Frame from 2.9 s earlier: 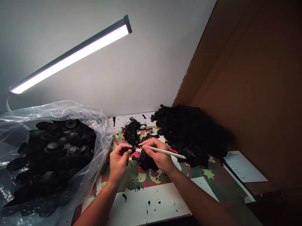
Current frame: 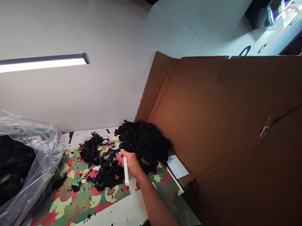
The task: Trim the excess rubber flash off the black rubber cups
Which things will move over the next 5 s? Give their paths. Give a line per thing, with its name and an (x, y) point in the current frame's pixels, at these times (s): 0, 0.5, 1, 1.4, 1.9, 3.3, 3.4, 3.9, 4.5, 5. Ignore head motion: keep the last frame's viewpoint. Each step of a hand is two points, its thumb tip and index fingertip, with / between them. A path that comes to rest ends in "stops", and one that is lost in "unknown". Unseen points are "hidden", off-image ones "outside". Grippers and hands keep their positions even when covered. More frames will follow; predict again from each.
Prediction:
white trimming tool: (126, 171) (123, 180) (112, 174) (112, 178) (111, 180) (120, 170) (118, 172) (105, 165) (97, 154) (95, 155)
black rubber cup: hidden hidden (103, 163) (92, 167) (94, 170) (87, 166) (86, 166) (88, 170) (90, 170) (90, 173)
right hand: (115, 155)/(116, 163) (116, 181)/(118, 171) (100, 166)/(103, 160) (98, 165)/(99, 162) (103, 162)/(102, 163) (110, 158)/(106, 160) (106, 160)/(100, 160) (94, 168)/(95, 169) (100, 161)/(96, 167) (100, 165)/(96, 168)

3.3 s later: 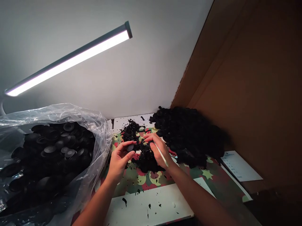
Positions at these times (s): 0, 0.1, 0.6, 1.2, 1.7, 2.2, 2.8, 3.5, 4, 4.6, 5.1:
white trimming tool: (161, 154) (160, 157) (146, 149) (137, 138) (134, 138) (148, 142) (143, 143) (149, 135) (163, 149) (153, 161) (158, 142)
black rubber cup: (130, 148) (129, 147) (132, 151) (133, 151) (133, 153) (132, 154) (134, 153) (133, 153) (132, 148) (131, 150) (128, 146)
left hand: (135, 150)/(133, 142) (134, 150)/(133, 141) (136, 152)/(135, 148) (137, 152)/(136, 150) (139, 155)/(135, 158) (135, 156)/(134, 151) (138, 153)/(136, 154) (138, 158)/(135, 152) (133, 151)/(128, 146) (135, 151)/(129, 149) (128, 150)/(124, 147)
right hand: (150, 142)/(146, 143) (147, 143)/(141, 143) (136, 150)/(137, 151) (140, 144)/(138, 149) (140, 147)/(137, 149) (138, 146)/(137, 148) (140, 146)/(140, 150) (146, 138)/(147, 140) (148, 141)/(143, 143) (137, 153)/(136, 156) (152, 136)/(151, 138)

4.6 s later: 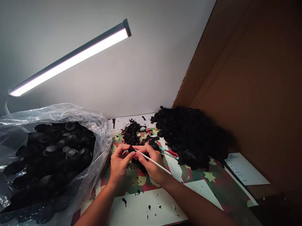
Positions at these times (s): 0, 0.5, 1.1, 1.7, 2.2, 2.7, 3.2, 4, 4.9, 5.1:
white trimming tool: (153, 162) (159, 142) (135, 169) (134, 163) (142, 171) (128, 202) (148, 146) (167, 149) (152, 172) (155, 151)
black rubber cup: (131, 150) (128, 146) (130, 149) (132, 151) (134, 153) (122, 138) (135, 145) (133, 151) (131, 154) (135, 155)
left hand: (135, 152)/(130, 149) (129, 150)/(124, 147) (126, 145)/(124, 150) (137, 155)/(137, 150) (138, 154)/(139, 154) (125, 131)/(128, 136) (137, 147)/(137, 140) (137, 153)/(135, 152) (137, 154)/(135, 154) (141, 157)/(138, 153)
right hand: (137, 153)/(137, 156) (154, 136)/(152, 138) (135, 153)/(130, 144) (138, 148)/(136, 155) (138, 151)/(138, 157) (129, 163)/(131, 170) (140, 143)/(141, 151) (156, 140)/(143, 148) (139, 153)/(135, 156) (145, 143)/(142, 145)

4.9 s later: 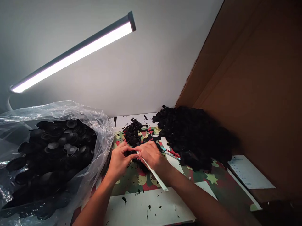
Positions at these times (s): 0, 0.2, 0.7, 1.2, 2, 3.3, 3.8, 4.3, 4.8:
white trimming tool: (153, 172) (157, 151) (155, 144) (164, 142) (165, 132) (155, 161) (150, 172) (158, 148) (140, 157)
black rubber cup: (132, 153) (135, 154) (135, 150) (128, 146) hidden hidden hidden hidden hidden
left hand: (138, 153)/(136, 153) (142, 156)/(139, 152) (141, 155)/(137, 147) (125, 142)/(132, 145) (85, 141)/(90, 134) (137, 153)/(130, 136) (132, 156)/(128, 134) (137, 152)/(131, 135) (133, 151)/(138, 140)
right hand: (140, 152)/(136, 155) (146, 142)/(143, 144) (140, 147)/(142, 154) (150, 138)/(146, 150) (166, 137)/(165, 136) (141, 154)/(138, 154) (138, 156)/(134, 159) (148, 141)/(147, 144) (139, 149)/(137, 149)

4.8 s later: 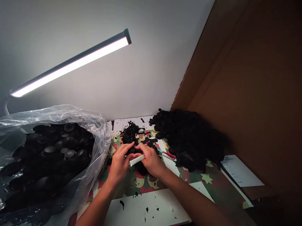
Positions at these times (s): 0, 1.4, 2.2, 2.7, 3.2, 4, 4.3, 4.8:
white trimming tool: (137, 160) (139, 166) (152, 151) (138, 170) (136, 165) (137, 178) (136, 186) (145, 151)
black rubber cup: (133, 151) (131, 146) (132, 152) (131, 151) (132, 154) (131, 158) (121, 145) (132, 150)
left hand: (130, 154)/(135, 143) (130, 145)/(129, 139) (135, 153)/(133, 147) (132, 150)/(129, 142) (131, 158)/(135, 143) (134, 157)/(136, 157) (122, 144)/(122, 141) (135, 154)/(133, 145)
right hand: (137, 152)/(135, 152) (136, 155)/(140, 163) (137, 150)/(138, 155) (134, 155)/(132, 156) (135, 154)/(134, 154) (136, 160)/(141, 168) (134, 163)/(138, 173) (137, 148)/(137, 154)

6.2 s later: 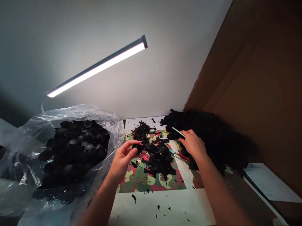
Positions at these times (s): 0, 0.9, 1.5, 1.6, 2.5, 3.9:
white trimming tool: (179, 132) (169, 127) (159, 140) (170, 139) (158, 159) (147, 165)
left hand: (135, 145)/(138, 142) (147, 147)/(149, 146) (149, 150)/(147, 142) (149, 151)/(145, 144) (149, 151)/(142, 148) (144, 144)/(144, 150)
right hand: (182, 138)/(180, 134) (175, 132)/(172, 131) (152, 140)/(151, 145) (160, 133)/(153, 143) (151, 145)/(146, 146) (143, 153)/(149, 160)

